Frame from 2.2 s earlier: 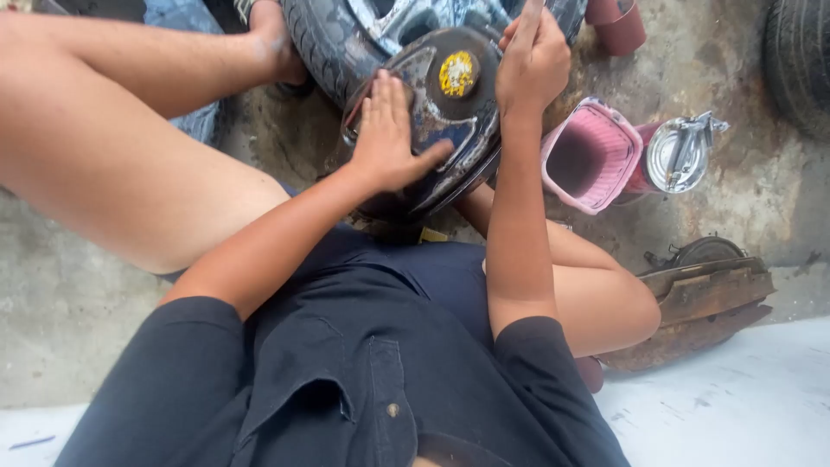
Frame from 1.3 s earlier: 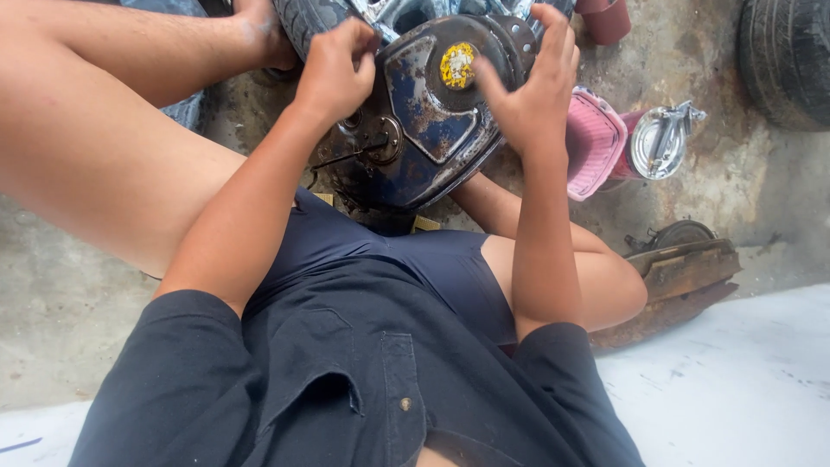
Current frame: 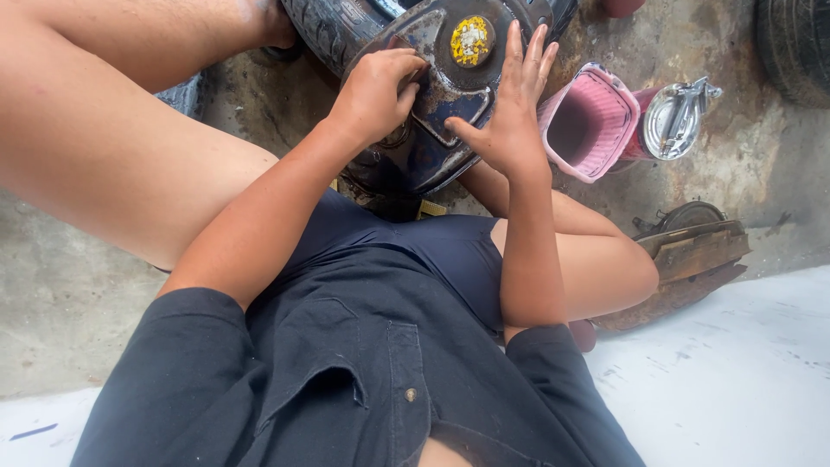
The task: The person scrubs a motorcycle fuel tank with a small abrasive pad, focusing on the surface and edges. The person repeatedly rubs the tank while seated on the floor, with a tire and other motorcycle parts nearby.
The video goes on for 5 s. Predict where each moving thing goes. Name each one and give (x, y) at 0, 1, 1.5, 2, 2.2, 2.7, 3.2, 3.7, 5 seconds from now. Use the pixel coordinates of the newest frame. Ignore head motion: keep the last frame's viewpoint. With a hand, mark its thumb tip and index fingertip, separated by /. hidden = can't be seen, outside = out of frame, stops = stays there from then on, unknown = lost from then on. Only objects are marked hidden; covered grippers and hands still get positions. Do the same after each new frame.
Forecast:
small reddish-brown abrasive pad: hidden (423, 124) (437, 124) (437, 142) (439, 156) (442, 155) (438, 144) hidden hidden
left hand: (413, 82)/(425, 67) (429, 120)/(413, 89) (442, 117)/(420, 102) (445, 135)/(429, 126) (455, 150)/(433, 136) (456, 152)/(438, 135) (451, 133)/(436, 121) (451, 139)/(433, 122) (437, 116)/(418, 96)
right hand: (448, 118)/(518, 26) (514, 72)/(574, 33) (526, 75)/(564, 31) (524, 78)/(555, 36) (528, 78)/(561, 28) (529, 80)/(561, 30) (533, 76)/(561, 25) (533, 80)/(558, 32) (538, 74)/(563, 22)

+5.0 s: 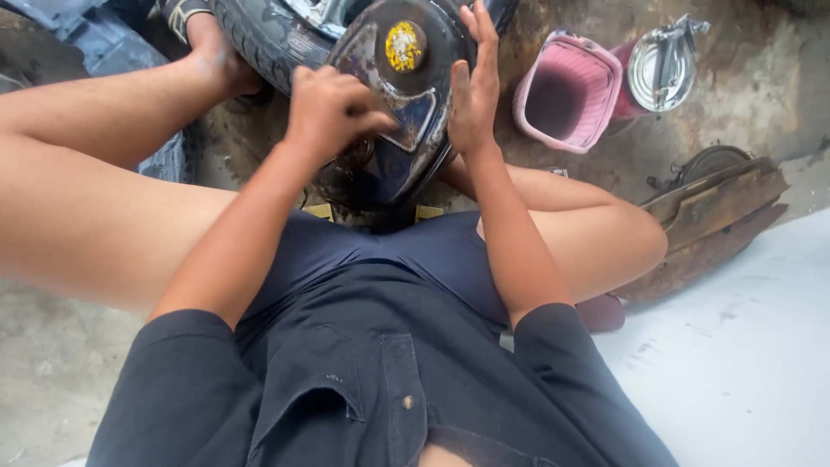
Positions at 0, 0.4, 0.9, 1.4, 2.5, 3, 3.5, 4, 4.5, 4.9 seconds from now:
small reddish-brown abrasive pad: hidden hidden (399, 157) (364, 130) hidden hidden hidden hidden (332, 101) (334, 94)
left hand: (394, 124)/(371, 110) (400, 135)/(379, 129) (414, 155)/(392, 135) (377, 126)/(355, 113) (363, 98)/(356, 99) (352, 89)/(342, 87) (368, 94)/(356, 89) (370, 90)/(343, 52) (414, 112)/(351, 70) (445, 147)/(378, 78)
right hand: (462, 64)/(479, 7) (462, 67)/(477, 13) (465, 64)/(473, 11) (462, 62)/(470, 11) (538, 20)/(540, 14) (560, 89)/(538, 87) (446, 88)/(439, 116) (431, 60)/(424, 72) (458, 16)/(431, 53) (470, 9)/(432, 47)

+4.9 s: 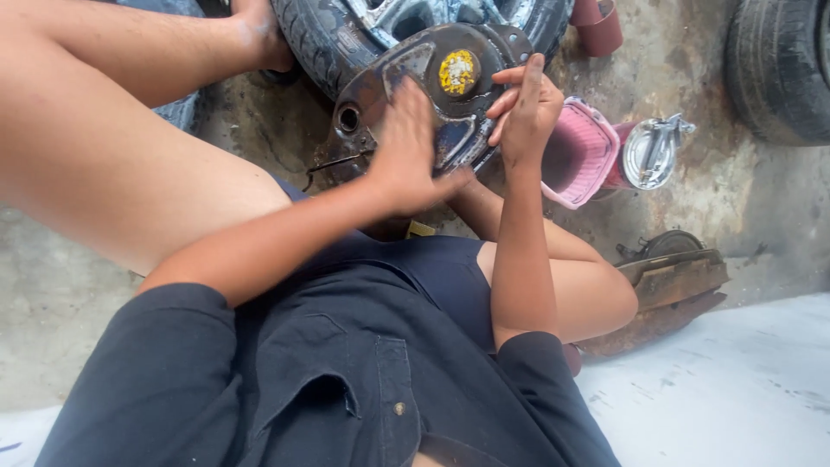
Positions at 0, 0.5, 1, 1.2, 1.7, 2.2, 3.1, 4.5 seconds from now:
worn blue motorcycle fuel tank with yellow cap: (433, 117) (430, 119) (434, 120) (426, 122) (418, 123) (416, 121) (444, 108) (464, 108)
small reddish-brown abrasive pad: (381, 97) (386, 90) (390, 83) (375, 56) (377, 51) (360, 25) (365, 37) (395, 121)
left hand: (475, 173)/(425, 93) (462, 144)/(413, 61) (461, 174)/(427, 70) (450, 120)/(404, 34) (401, 69)/(398, 34) (369, 33)/(366, 10) (372, 65)/(373, 25) (429, 150)/(415, 107)
right hand: (539, 59)/(491, 81) (540, 59)/(490, 80) (541, 60)/(490, 81) (537, 62)/(489, 82) (497, 62)/(492, 90) (460, 82)/(523, 34) (554, 43)/(543, 55) (572, 139)/(557, 143)

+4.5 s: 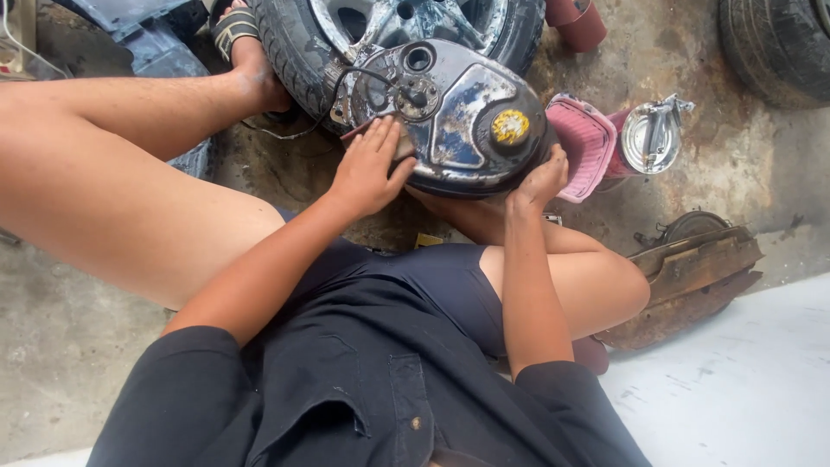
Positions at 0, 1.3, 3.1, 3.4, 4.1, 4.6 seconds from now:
worn blue motorcycle fuel tank with yellow cap: (445, 119) (438, 130) (434, 130) (434, 130) (439, 128) (437, 136)
small reddish-brown abrasive pad: (381, 140) (363, 122) (354, 113) (356, 121) (359, 118) (358, 94)
left hand: (416, 163)/(399, 125) (423, 163)/(383, 105) (414, 161)/(373, 99) (417, 172)/(377, 108) (419, 165)/(379, 101) (418, 143)/(380, 84)
right hand: (554, 134)/(541, 140) (547, 117)/(525, 140) (563, 154)/(545, 154) (590, 75)/(571, 92) (517, 71)/(512, 84) (507, 72)/(512, 108)

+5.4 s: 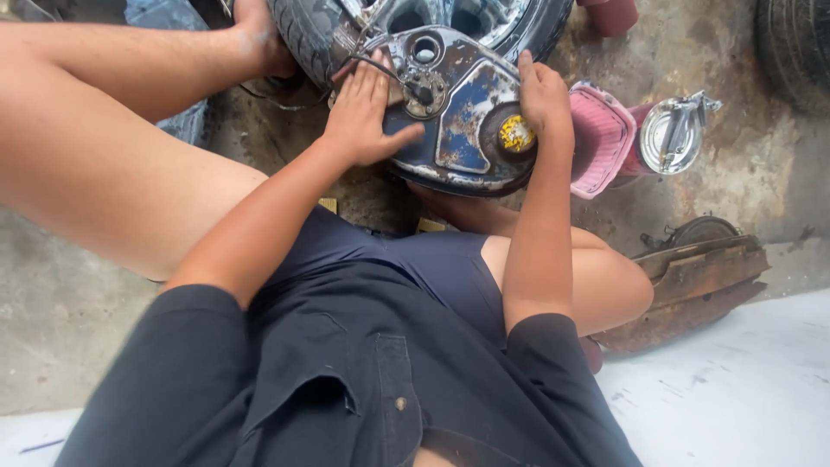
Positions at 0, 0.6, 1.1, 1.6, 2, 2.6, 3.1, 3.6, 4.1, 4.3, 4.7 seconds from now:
small reddish-brown abrasive pad: (368, 78) (371, 89) (365, 97) (362, 89) (369, 93) (377, 67) (374, 86) (374, 120) (371, 64) (368, 94) (372, 96)
left hand: (423, 129)/(385, 68) (429, 149)/(399, 79) (429, 157)/(384, 86) (429, 143)/(381, 77) (438, 154)/(395, 83) (426, 127)/(402, 61) (425, 141)/(397, 73) (431, 169)/(391, 103) (427, 123)/(391, 52) (423, 155)/(395, 84) (426, 151)/(397, 80)

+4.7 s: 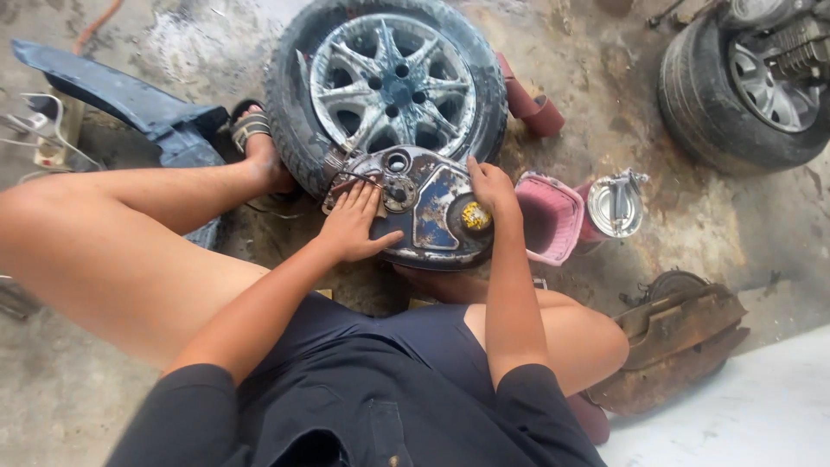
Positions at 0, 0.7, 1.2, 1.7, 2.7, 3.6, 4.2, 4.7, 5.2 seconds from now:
small reddish-brown abrasive pad: (355, 198) (357, 188) (356, 196) (360, 172) (355, 194) (353, 184) (352, 202) (355, 175) (358, 172)
left hand: (403, 237)/(375, 185) (403, 233)/(378, 182) (402, 242)/(378, 190) (402, 216)/(380, 168) (406, 234)/(375, 185) (401, 220)/(375, 178) (406, 248)/(375, 199) (403, 218)/(376, 173) (403, 209)/(378, 170)

